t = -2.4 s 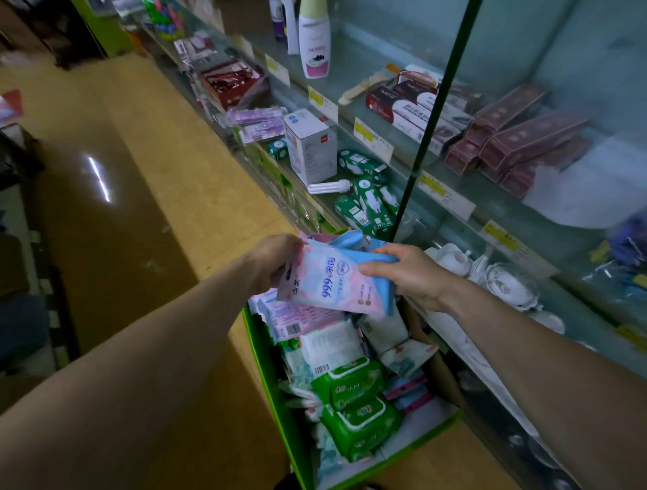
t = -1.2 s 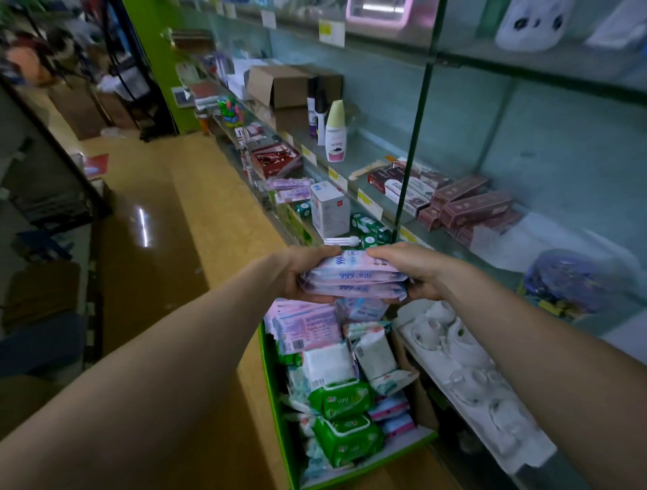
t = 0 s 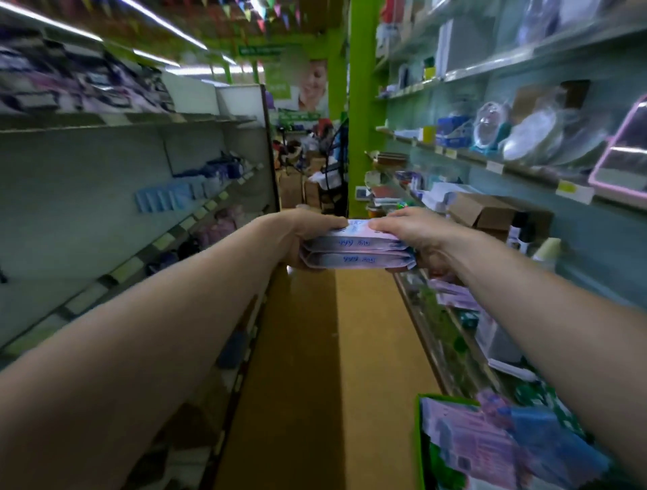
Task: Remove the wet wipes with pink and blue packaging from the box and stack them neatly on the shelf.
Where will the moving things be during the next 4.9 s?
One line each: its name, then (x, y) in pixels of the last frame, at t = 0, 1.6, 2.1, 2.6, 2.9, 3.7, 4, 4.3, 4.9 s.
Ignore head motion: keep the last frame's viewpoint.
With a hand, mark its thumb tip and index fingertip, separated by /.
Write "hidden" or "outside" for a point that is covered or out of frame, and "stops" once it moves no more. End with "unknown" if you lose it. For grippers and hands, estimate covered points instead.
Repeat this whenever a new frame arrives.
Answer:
pair of pink and blue wet wipe packs: (356, 248) outside outside hidden hidden hidden hidden hidden hidden
left hand: (350, 224)/(341, 243) outside unknown
right hand: (365, 221)/(375, 224) outside outside unknown

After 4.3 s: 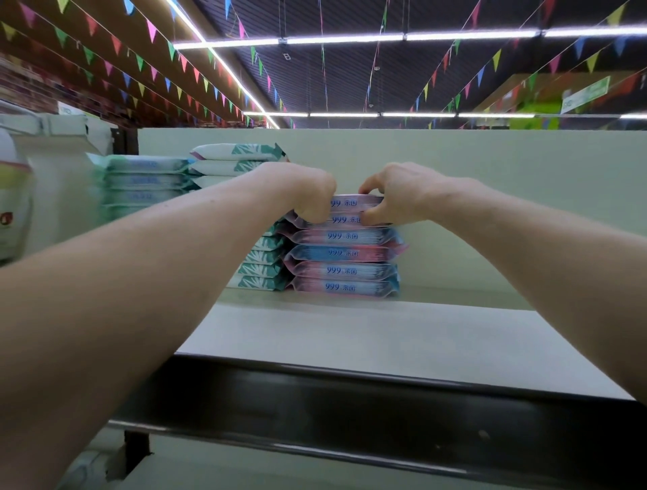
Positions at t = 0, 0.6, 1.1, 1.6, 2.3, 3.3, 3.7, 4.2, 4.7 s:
pair of pink and blue wet wipe packs: (345, 211) (344, 210) (346, 211) (348, 211) (319, 212) hidden hidden hidden hidden
left hand: (312, 209)/(320, 214) (310, 210)/(321, 205) (316, 208)/(324, 210) (312, 215)/(322, 214) (412, 238)/(421, 222) unknown
right hand: (355, 214)/(356, 199) (365, 217)/(352, 199) (351, 197)/(352, 202) (357, 211)/(356, 205) (466, 256)/(458, 231) unknown

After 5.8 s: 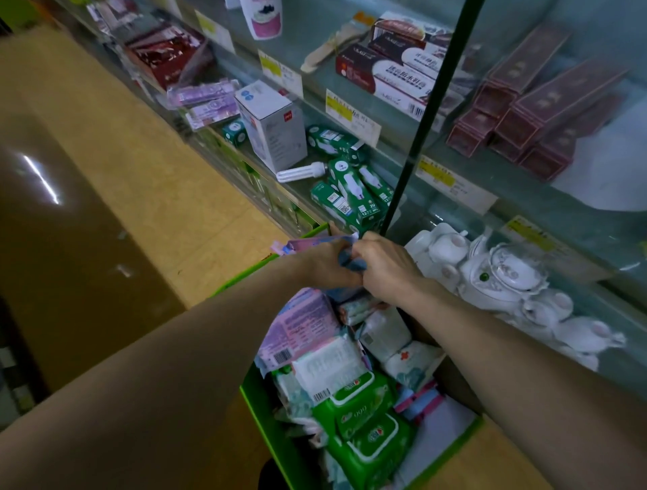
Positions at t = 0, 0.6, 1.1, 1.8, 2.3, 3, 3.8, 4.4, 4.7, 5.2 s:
pair of pink and blue wet wipe packs: (349, 268) (335, 267) (320, 251) (236, 195) hidden hidden hidden hidden hidden hidden
left hand: (355, 278)/(351, 258) (321, 258)/(315, 251) (282, 240)/(288, 257) (166, 175)/(177, 221) unknown
right hand: (360, 264)/(354, 255) (353, 259)/(372, 236) (351, 233)/(352, 246) (322, 151)/(297, 174) unknown

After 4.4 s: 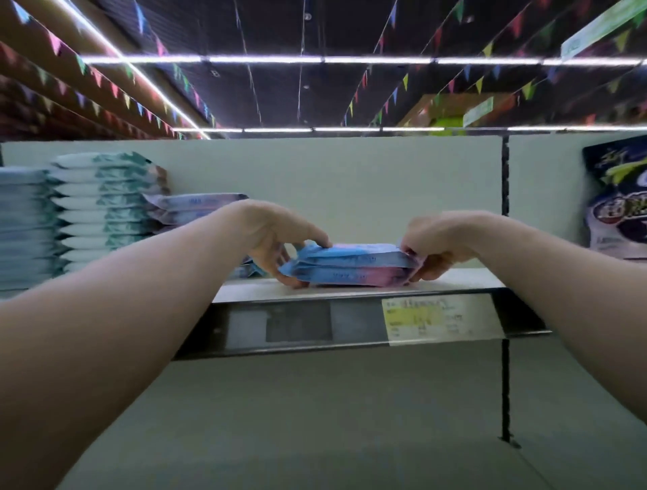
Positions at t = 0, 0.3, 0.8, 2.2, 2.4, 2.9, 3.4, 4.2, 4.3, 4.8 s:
pair of pink and blue wet wipe packs: (354, 265) (352, 266) (339, 266) (331, 260) (329, 256) (285, 237) (190, 158) (163, 159) (160, 160) (159, 166)
left hand: (330, 253)/(309, 263) (345, 251)/(339, 243) (319, 267)/(341, 257) (318, 275)/(333, 242) (318, 273)/(324, 256) (277, 246)/(283, 233) (206, 170)/(215, 158) (184, 189)/(182, 175) (180, 186)/(180, 173) (189, 179)/(182, 184)
right hand: (419, 257)/(405, 272) (415, 249)/(404, 268) (408, 253)/(402, 276) (384, 278)/(367, 254) (370, 264)/(361, 252) (319, 237)/(313, 226) (255, 161)/(248, 148) (228, 176)/(223, 169) (225, 185)/(220, 171) (213, 179)/(217, 165)

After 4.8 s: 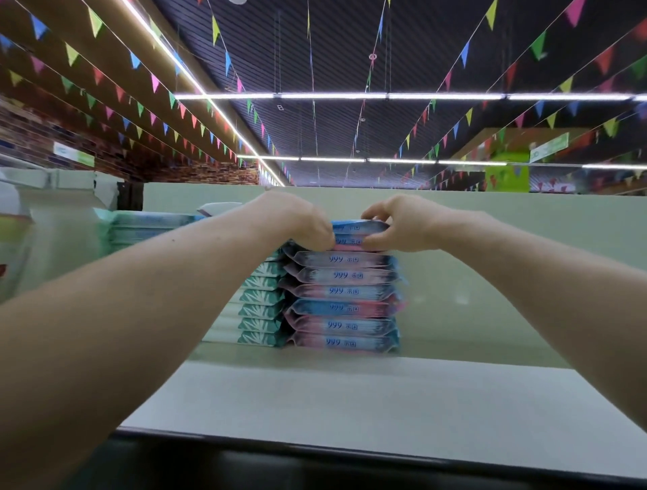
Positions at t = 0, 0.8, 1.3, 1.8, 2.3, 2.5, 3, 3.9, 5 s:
pair of pink and blue wet wipe packs: (348, 235) (349, 231) (350, 235) (345, 237) (358, 243) (370, 258) (370, 258) hidden hidden
left hand: (329, 233)/(314, 236) (321, 215)/(330, 225) (328, 221)/(330, 232) (320, 225)/(323, 235) (332, 241)/(321, 235) (343, 241)/(336, 226) (509, 327)/(503, 305) unknown
right hand: (360, 237)/(357, 219) (374, 217)/(368, 230) (376, 225)/(358, 233) (361, 222)/(359, 232) (363, 239)/(366, 228) (379, 246)/(371, 234) (532, 335)/(513, 305) unknown

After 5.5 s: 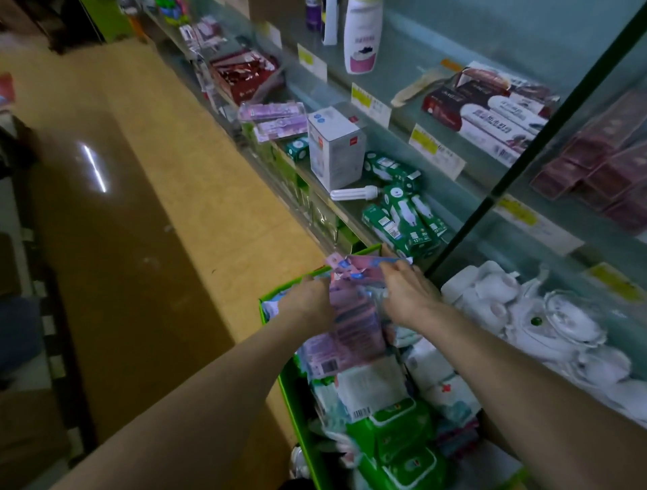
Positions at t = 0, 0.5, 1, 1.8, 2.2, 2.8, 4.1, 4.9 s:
pair of pink and blue wet wipe packs: (359, 272) (374, 276) (368, 264) (364, 230) (349, 200) (50, 102) hidden hidden
left hand: (333, 307)/(327, 280) (367, 289)/(362, 251) (354, 259)/(336, 246) (319, 219)/(325, 239) (325, 169)/(320, 220) unknown
right hand: (386, 296)/(382, 265) (393, 283)/(384, 253) (381, 269)/(387, 249) (396, 202)/(385, 211) (385, 159)/(373, 167) unknown

